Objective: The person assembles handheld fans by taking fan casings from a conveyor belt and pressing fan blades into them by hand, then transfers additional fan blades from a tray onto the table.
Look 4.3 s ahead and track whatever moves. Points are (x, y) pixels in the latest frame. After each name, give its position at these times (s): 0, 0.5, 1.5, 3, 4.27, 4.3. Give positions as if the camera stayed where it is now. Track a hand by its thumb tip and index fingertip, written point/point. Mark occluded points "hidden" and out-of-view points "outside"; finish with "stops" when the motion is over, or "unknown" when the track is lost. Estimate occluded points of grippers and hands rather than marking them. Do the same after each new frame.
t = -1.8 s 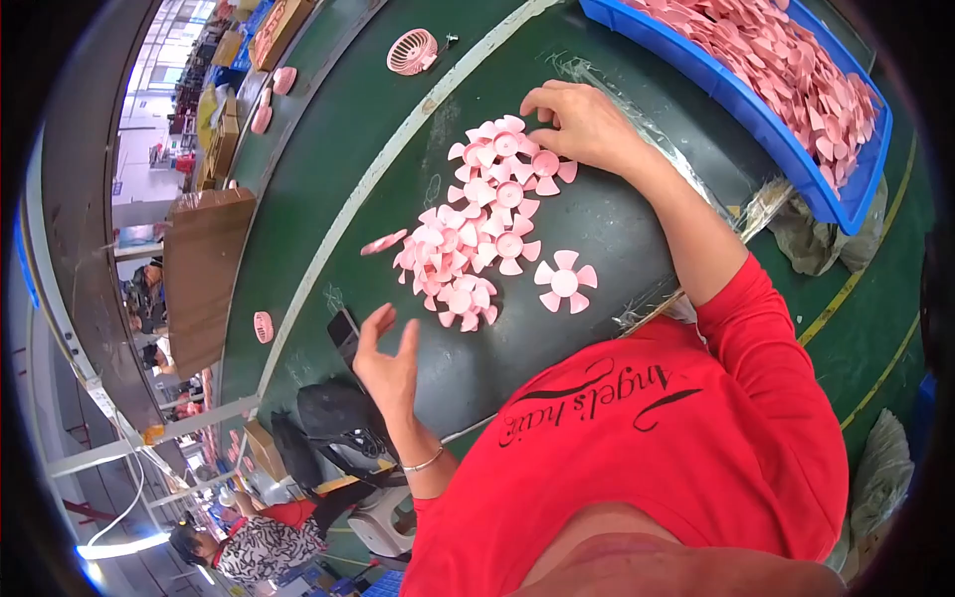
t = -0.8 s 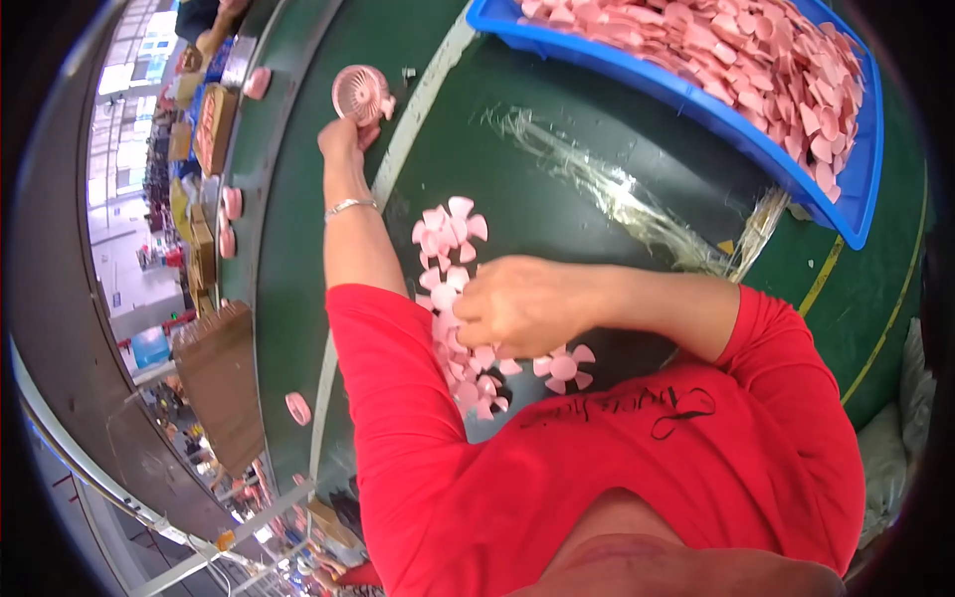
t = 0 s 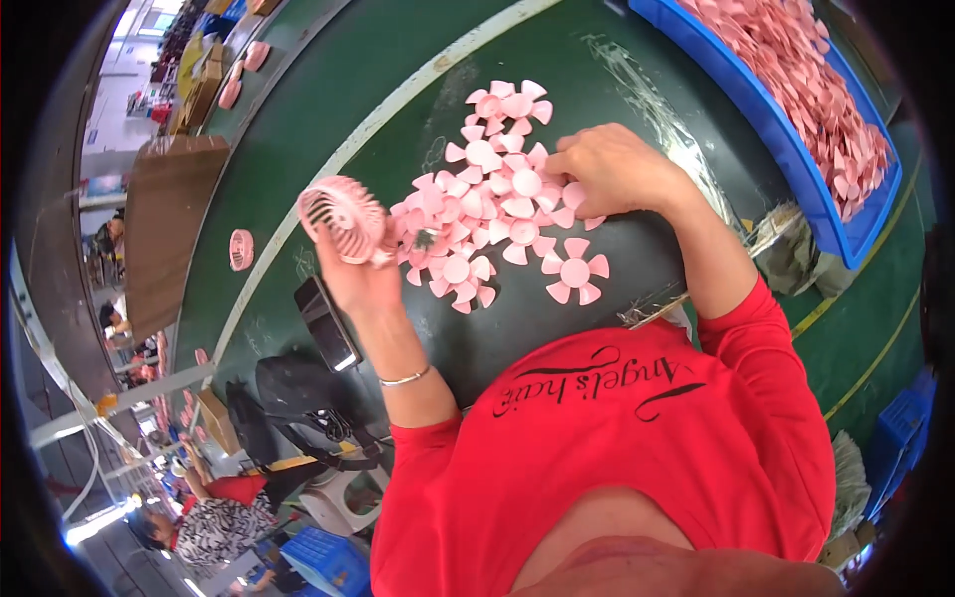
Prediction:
pink round fan casing: (343, 219) (298, 288) (330, 297) (204, 177) stops
pink round fan casing: (240, 249) (240, 249) (240, 249) (283, 169) (353, 241) (357, 240)
pink fan blade: (576, 199) (355, 234) (391, 244) hidden hidden hidden
pink fan blade: hidden hidden (476, 126) (505, 100) (431, 113) (417, 143)
left hand: (318, 227)/(334, 196) (349, 227)/(374, 186) (430, 212)/(409, 201) (293, 176)/(300, 175) (362, 215)/(382, 187) (364, 215)/(384, 187)
right hand: (589, 202)/(572, 179) (440, 199)/(400, 175) (443, 231)/(436, 184) (499, 89)/(507, 92) (454, 106)/(427, 84) (442, 136)/(406, 116)

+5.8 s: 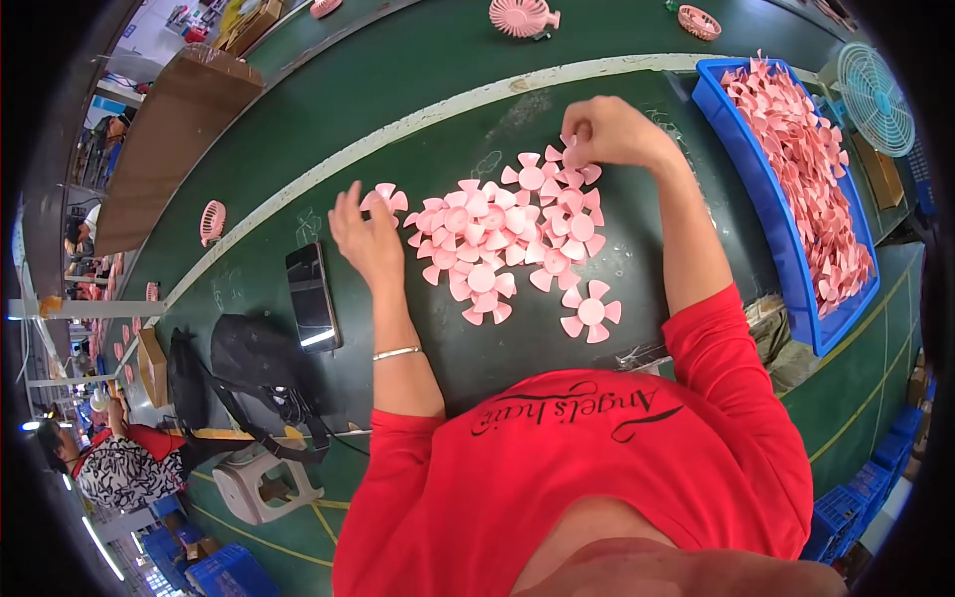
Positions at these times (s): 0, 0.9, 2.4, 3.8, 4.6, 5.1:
pink round fan casing: (212, 222) (212, 222) (212, 222) (212, 222) (212, 222) (400, 67)
pink fan blade: (575, 148) (597, 130) (597, 130) (604, 120) (588, 112) (588, 120)
pile of pink fan blades: (500, 236) (499, 239) (475, 254) (477, 236) (487, 238) (487, 238)
left hand: (374, 195)/(355, 185) (420, 197)/(415, 195) (435, 318)/(417, 276) (372, 224)/(359, 204) (343, 118)/(333, 146) (371, 106)/(361, 98)
right hand: (573, 154)/(573, 134) (541, 193)/(526, 182) (533, 227)/(535, 219) (610, 116)/(602, 101) (578, 130)/(597, 116) (575, 139)/(589, 123)

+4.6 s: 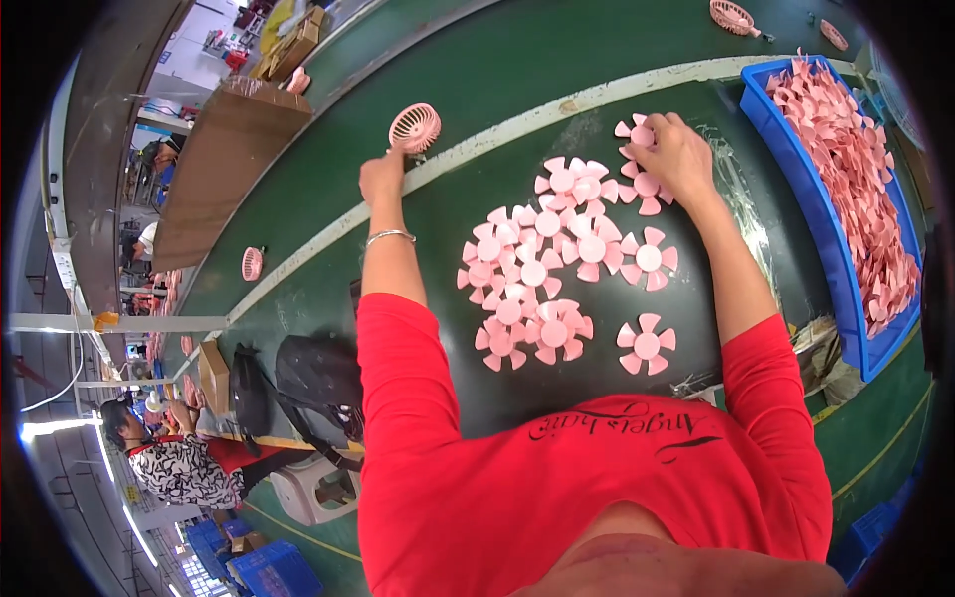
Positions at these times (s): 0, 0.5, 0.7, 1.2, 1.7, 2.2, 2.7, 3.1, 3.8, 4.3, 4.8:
pink round fan casing: (415, 128) (448, 124) (432, 117) (425, 225) (485, 264) (491, 280) (488, 251) (523, 43) stops
pink round fan casing: (252, 264) (252, 264) (252, 264) (252, 264) (252, 264) (252, 264) (252, 264) (252, 264) (252, 264) (314, 200) (395, 275)
pink fan blade: (640, 136) (641, 144) (641, 137) (533, 195) (461, 294) (479, 285) (490, 249) hidden hidden hidden hidden
pink fan blade: hidden hidden hidden hidden hidden hidden hidden (598, 222) (600, 217) (596, 218) (525, 213)
left hand: (397, 143)/(390, 169) (425, 129)/(413, 121) (409, 128)/(410, 135) (432, 241)/(442, 222) (482, 242)/(481, 216) (526, 247)/(504, 231) (508, 249)/(465, 221) (422, 245)/(414, 233) (315, 208)/(328, 217) (338, 190)/(337, 195) (462, 204)/(484, 194)
right hand: (632, 149)/(650, 133) (629, 158)/(643, 141) (628, 146)/(639, 132) (538, 199)/(538, 175) (518, 261)/(502, 238) (530, 269)/(533, 222) (530, 230)/(546, 203) (603, 187)/(603, 161) (616, 222)/(606, 205) (611, 227)/(599, 206) (551, 221)/(529, 188)

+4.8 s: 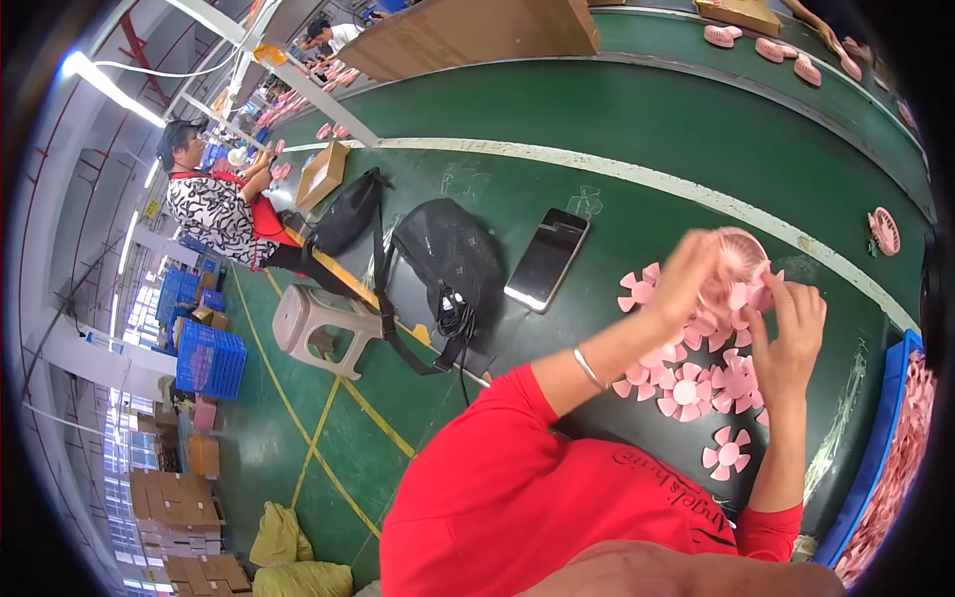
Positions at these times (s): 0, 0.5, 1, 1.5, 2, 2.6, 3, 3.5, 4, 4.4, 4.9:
pink round fan casing: (731, 266) (731, 299) (734, 304) (721, 310) hidden hidden hidden hidden hidden hidden hidden
pink fan blade: (751, 291) (729, 307) (730, 310) (723, 311) hidden hidden hidden hidden hidden hidden hidden
pink fan blade: hidden hidden hidden hidden (733, 315) (758, 301) (751, 301) (817, 283) (800, 280) stops
left hand: (712, 241)/(723, 248) (726, 289)/(726, 278) (735, 309)/(728, 281) (722, 313)/(721, 279) (663, 247)/(658, 236) (657, 242)/(661, 234) (679, 258)/(684, 253) (695, 272)/(699, 266) (685, 262)/(684, 248) (573, 259)/(544, 237) (667, 311)/(663, 286)
right hand: (755, 311)/(769, 279) (734, 324)/(741, 294) (728, 321)/(746, 286) (720, 318)/(745, 306) (768, 290)/(775, 266) (742, 320)/(762, 281) (750, 312)/(761, 292) (822, 276)/(820, 266) (798, 276)/(802, 267) stops

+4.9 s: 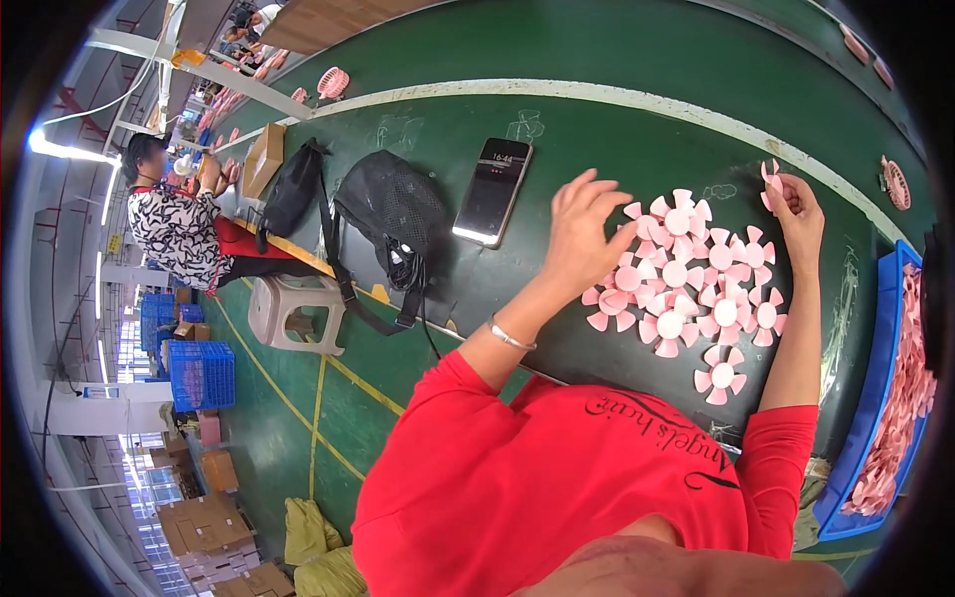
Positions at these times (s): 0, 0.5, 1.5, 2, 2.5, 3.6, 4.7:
pink fan blade: (773, 187) (770, 185) (743, 191) (785, 187) (793, 186) (774, 187) (790, 202)
left hand: (631, 227)/(623, 201) (699, 144)/(696, 142) (678, 151)/(681, 149) (687, 152)/(689, 150) (674, 138)/(678, 135) (676, 162)/(679, 160) (436, 56)/(411, 60)
right hand: (771, 187)/(775, 179) (768, 185)/(771, 176) (737, 201)/(752, 192) (781, 193)/(794, 189) (788, 191)/(800, 194) (768, 194)/(782, 190) (770, 200)/(785, 193)

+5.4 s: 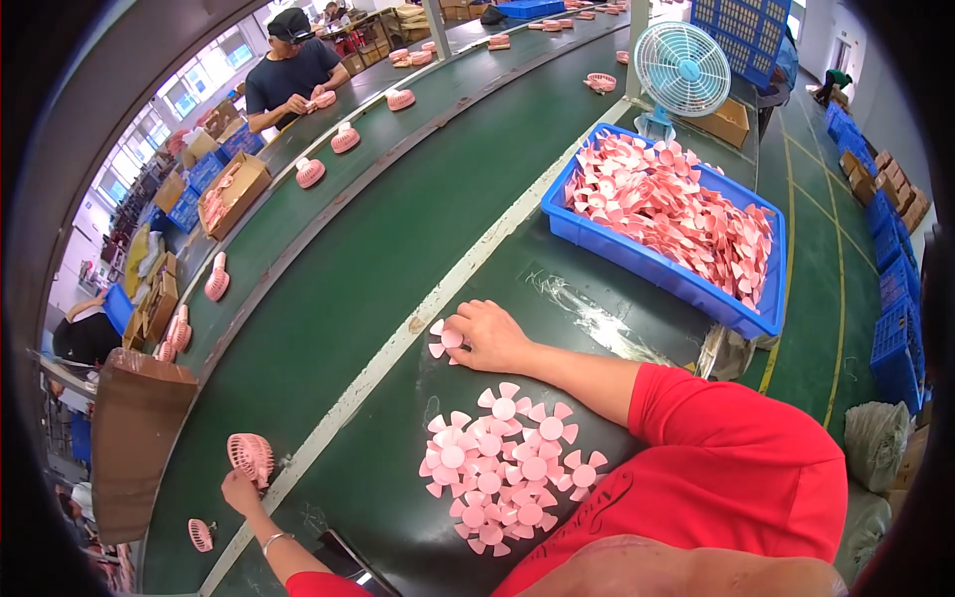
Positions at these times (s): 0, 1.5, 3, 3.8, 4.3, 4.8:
pink round fan casing: (251, 455) (480, 500) (437, 323) (524, 183) stops
pink round fan casing: (200, 534) (200, 534) (200, 534) (365, 308) (319, 355) (343, 490)
pink fan blade: (449, 340) (499, 503) (433, 320) (524, 183) stops
left hand: (236, 458)/(241, 466) (389, 478)/(379, 456) (378, 481)/(353, 473) (350, 316)/(343, 326) (334, 370)/(332, 358) (345, 501)/(345, 481)
right hand: (458, 346)/(459, 328) (434, 484)/(421, 469) (435, 323)/(444, 301) (460, 438)/(437, 427) (451, 436)/(434, 423) (461, 434)/(442, 423)

